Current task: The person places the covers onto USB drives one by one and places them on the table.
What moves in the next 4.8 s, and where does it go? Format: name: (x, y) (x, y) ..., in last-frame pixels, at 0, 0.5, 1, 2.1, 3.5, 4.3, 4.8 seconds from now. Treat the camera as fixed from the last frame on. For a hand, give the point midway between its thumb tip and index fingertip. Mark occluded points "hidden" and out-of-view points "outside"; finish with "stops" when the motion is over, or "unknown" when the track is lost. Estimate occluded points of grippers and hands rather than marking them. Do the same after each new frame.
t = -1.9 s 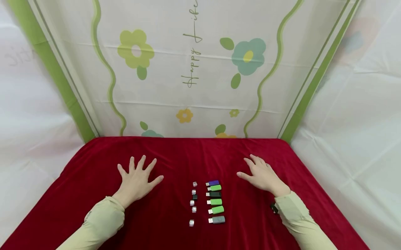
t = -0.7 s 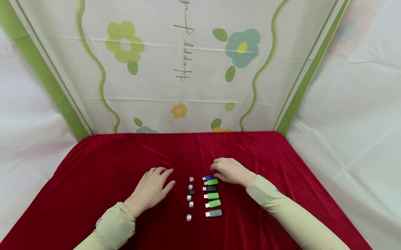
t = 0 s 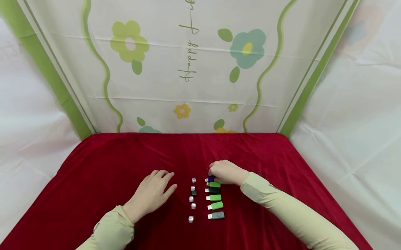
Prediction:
purple USB drive: (211, 179) (210, 176) (211, 166) (214, 174) (213, 175) stops
left hand: (173, 182) (173, 184) (177, 185) (187, 183) (194, 184) (192, 179) (190, 178)
right hand: (214, 181) (216, 178) (215, 172) (216, 179) (216, 180) (217, 183) (218, 183)

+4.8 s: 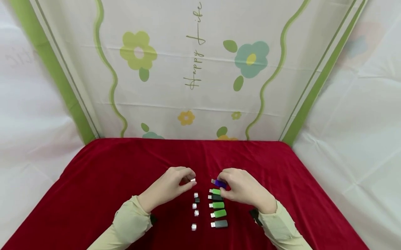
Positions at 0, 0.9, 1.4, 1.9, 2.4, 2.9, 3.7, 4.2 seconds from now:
purple USB drive: (219, 183) (216, 186) (215, 186) (213, 186) (212, 186) (210, 188) (208, 186) (206, 184)
clear USB cap: (193, 180) (198, 185) stops
left hand: (195, 184) (200, 191) stops
right hand: (222, 188) (219, 191) (216, 191) (215, 192) (215, 191) (213, 193) (209, 191) (208, 187)

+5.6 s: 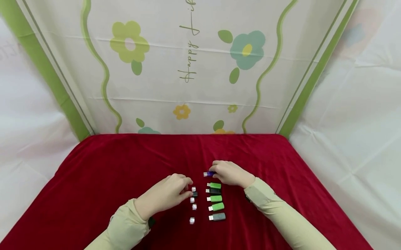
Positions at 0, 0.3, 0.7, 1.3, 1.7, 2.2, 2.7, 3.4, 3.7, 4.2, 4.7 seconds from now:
green USB drive: (214, 185) (214, 185) (214, 185) (214, 185) (214, 185) (214, 185) (212, 184) (213, 183) (213, 180) (218, 176) (217, 178)
left hand: (191, 192) (191, 194) (190, 196) (190, 197) (189, 198) (189, 200) (188, 201) (189, 202) (189, 202) (186, 198) (188, 189)
right hand: (213, 178) (213, 181) (212, 181) (213, 179) (214, 180) (213, 188) (217, 186) (219, 185) (217, 184) (221, 181) (220, 182)

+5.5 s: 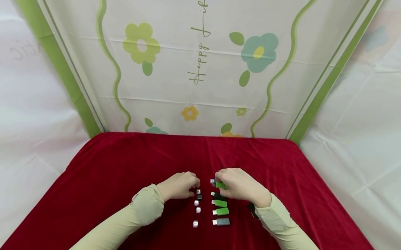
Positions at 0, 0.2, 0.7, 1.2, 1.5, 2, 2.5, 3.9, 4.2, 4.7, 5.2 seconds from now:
clear USB cap: (199, 192) (199, 192) (199, 192) hidden hidden hidden hidden (201, 176) (202, 177) (203, 177) (205, 179)
left hand: (194, 194) (195, 194) (195, 194) (197, 191) (199, 193) (198, 192) (200, 187) (204, 181) (204, 182) (206, 183) (207, 184)

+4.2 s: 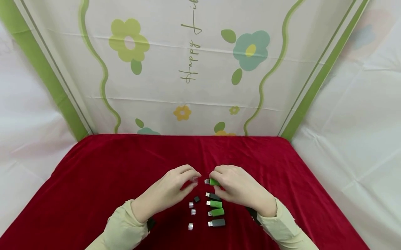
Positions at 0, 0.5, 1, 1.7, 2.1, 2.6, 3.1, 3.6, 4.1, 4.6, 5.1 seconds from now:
green USB drive: (213, 182) (212, 182) (209, 184) (207, 184) (207, 184) (206, 182) (205, 180) (205, 179) (204, 180) (204, 180) (204, 186)
right hand: (218, 186) (216, 186) (214, 187) (210, 186) (212, 186) (209, 183) (211, 181) (210, 181) (211, 181) (212, 182) (208, 189)

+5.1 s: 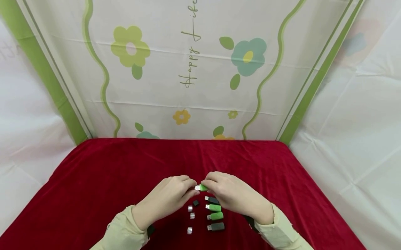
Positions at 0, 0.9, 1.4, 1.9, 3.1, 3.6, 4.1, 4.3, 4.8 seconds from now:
green USB drive: (203, 187) (205, 187) (208, 180) (211, 186) (211, 189) (210, 191) (210, 191) hidden hidden
clear USB cap: (197, 187) (199, 187) (202, 181) (206, 186) (206, 190) stops
left hand: (196, 193) (197, 192) (192, 197) (190, 200) (191, 203) (190, 204) stops
right hand: (207, 190) (210, 192) (212, 185) (216, 190) (216, 193) (216, 193) (216, 199) stops

